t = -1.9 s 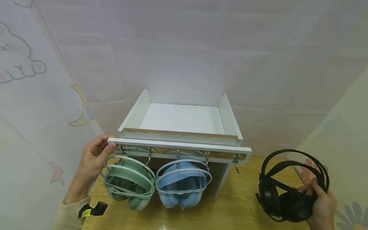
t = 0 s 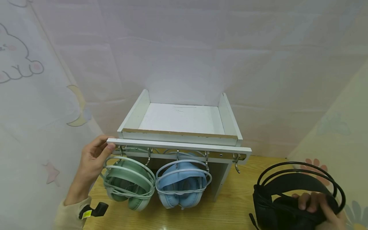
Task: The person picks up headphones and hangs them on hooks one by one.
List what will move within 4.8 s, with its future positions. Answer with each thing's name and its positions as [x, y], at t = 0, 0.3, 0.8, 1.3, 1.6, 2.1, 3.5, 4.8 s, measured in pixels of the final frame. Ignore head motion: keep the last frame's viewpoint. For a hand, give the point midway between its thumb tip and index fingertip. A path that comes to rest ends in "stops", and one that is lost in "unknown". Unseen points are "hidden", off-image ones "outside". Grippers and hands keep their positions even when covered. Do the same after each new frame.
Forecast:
black headphones: [294, 204] [288, 205] [280, 205] [276, 205] [273, 206] [269, 207] [250, 200] [243, 199]
right hand: [333, 196] [321, 194] [313, 190] [308, 198] [303, 199] [300, 202] [278, 194] [268, 193]

